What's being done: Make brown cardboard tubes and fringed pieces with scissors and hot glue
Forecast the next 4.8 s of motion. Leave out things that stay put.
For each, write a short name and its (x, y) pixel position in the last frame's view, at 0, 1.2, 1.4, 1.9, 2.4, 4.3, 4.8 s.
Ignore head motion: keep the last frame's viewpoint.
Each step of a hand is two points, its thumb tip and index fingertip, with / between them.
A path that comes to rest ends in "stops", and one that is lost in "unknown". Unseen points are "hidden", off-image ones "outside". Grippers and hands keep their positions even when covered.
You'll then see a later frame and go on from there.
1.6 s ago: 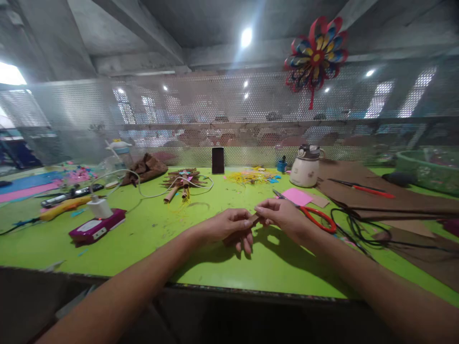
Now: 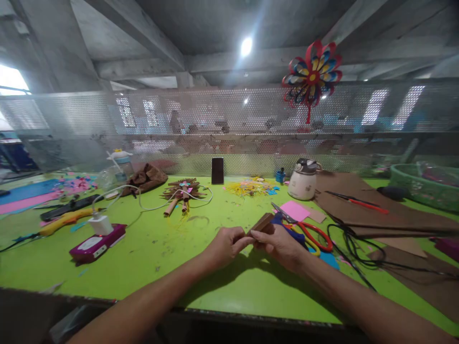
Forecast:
pleated brown cardboard strip: (257, 230) (249, 220) (253, 224) (252, 240) (243, 214) (224, 199) (220, 198)
scissors with red and yellow handles: (298, 226) (298, 226) (298, 226) (298, 226) (298, 226) (299, 199) (280, 209)
left hand: (253, 240)/(247, 249) (249, 228)/(244, 238) (253, 236)/(251, 244) (250, 228)/(251, 226) (240, 205)/(241, 204) (223, 199)/(223, 194) (218, 197)/(218, 192)
right hand: (253, 234)/(252, 237) (256, 218)/(249, 226) (251, 222)/(251, 230) (249, 233)/(252, 240) (248, 230)/(251, 240) (313, 211)/(305, 199) (279, 222)/(274, 211)

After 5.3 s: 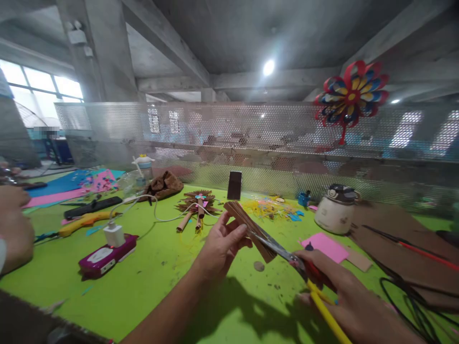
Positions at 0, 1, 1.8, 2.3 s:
scissors with red and yellow handles: (305, 271) (305, 278) (309, 279) (308, 282)
right hand: (302, 294)/(290, 261) (304, 301)/(293, 268) (307, 298)/(300, 263) (306, 303)/(297, 267)

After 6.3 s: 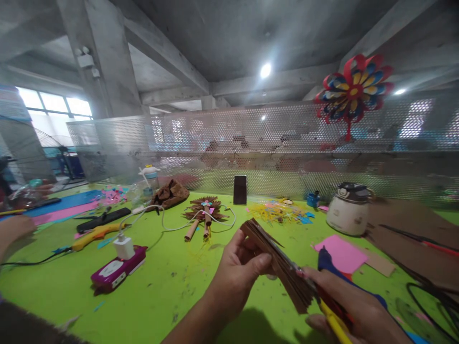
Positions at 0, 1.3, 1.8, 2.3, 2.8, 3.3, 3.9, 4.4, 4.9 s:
pleated brown cardboard strip: (276, 262) (281, 270) (263, 242) (255, 235) (257, 240) stops
scissors with red and yellow handles: (315, 290) (320, 296) (329, 276) (332, 292) (336, 295) (339, 300) stops
left hand: (272, 259)/(267, 238) (278, 268)/(274, 247) (264, 243)/(254, 222) (254, 233)/(244, 213) (255, 237)/(248, 219) stops
right hand: (309, 314)/(296, 278) (313, 315)/(301, 279) (318, 287)/(309, 261) (330, 317)/(311, 280) (333, 323)/(314, 277) (334, 321)/(318, 277) (337, 323)/(318, 280) (337, 324)/(319, 281) (335, 321)/(319, 280)

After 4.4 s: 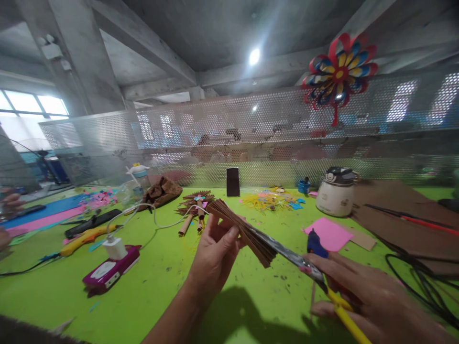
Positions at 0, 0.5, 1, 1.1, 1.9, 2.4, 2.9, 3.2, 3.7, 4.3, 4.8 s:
pleated brown cardboard strip: (241, 230) (241, 230) (242, 233) (242, 232) (244, 233) (243, 232) (244, 234) (243, 232) (243, 232) (240, 230) (248, 238)
scissors with red and yellow handles: (321, 280) (321, 280) (316, 274) (316, 273) (316, 277) (314, 275) (315, 278) (314, 278) (314, 281) (317, 266) (294, 298)
right hand: (320, 299)/(304, 262) (318, 297)/(303, 261) (312, 295)/(296, 258) (311, 295)/(296, 257) (313, 296)/(299, 261) (309, 296)/(299, 256) (309, 299)/(297, 261) (307, 298)/(295, 263) (305, 299)/(296, 265) (309, 280)/(301, 259) (302, 278)/(291, 273)

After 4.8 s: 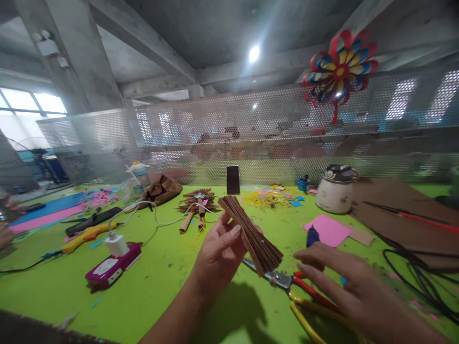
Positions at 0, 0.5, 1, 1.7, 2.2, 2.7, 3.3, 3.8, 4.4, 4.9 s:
pleated brown cardboard strip: (249, 233) (264, 242) (266, 244) (267, 246) (267, 243) (267, 243) (265, 244) (267, 244) (269, 251) (269, 247)
left hand: (241, 228)/(241, 212) (259, 240)/(257, 217) (268, 235)/(272, 235) (267, 236)/(268, 234) (267, 237)/(269, 233) (267, 236)/(269, 234) (269, 237)/(269, 234) (270, 241)/(270, 237) stops
right hand: (302, 272)/(291, 267) (276, 268)/(277, 285) (274, 266)/(275, 277) (286, 253)/(283, 273) (291, 254)/(294, 270) (293, 254)/(294, 269) (286, 255)/(290, 274) (279, 255)/(289, 277) (281, 251)/(284, 266) (276, 262)/(283, 281)

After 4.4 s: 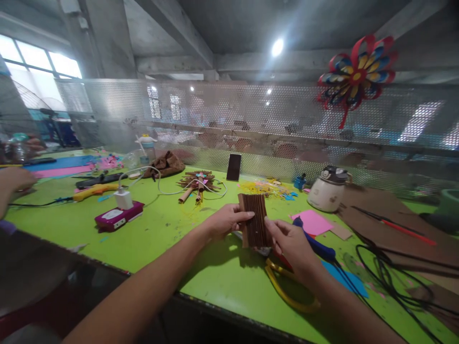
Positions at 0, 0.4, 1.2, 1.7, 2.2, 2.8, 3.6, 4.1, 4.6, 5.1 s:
pleated brown cardboard strip: (254, 221) (254, 219) (255, 220) (254, 216) (253, 212) (252, 210) (255, 212) (255, 207) (256, 208) (260, 217)
left hand: (257, 216)/(258, 215) (256, 215)/(258, 214) (262, 223)/(264, 217) (265, 231)/(272, 225) (259, 216)/(262, 218) (258, 208)/(269, 208) (263, 213)/(273, 204) (263, 214)/(274, 206) (267, 222)/(270, 205) (242, 206)/(258, 203)
right hand: (264, 220)/(264, 235) (258, 229)/(261, 247) (255, 238)/(252, 242) (258, 236)/(253, 236) (255, 228)/(249, 240) (265, 220)/(252, 230) (263, 219)/(256, 225) (268, 219)/(262, 224) (277, 213)/(274, 219) (282, 210)/(280, 214)

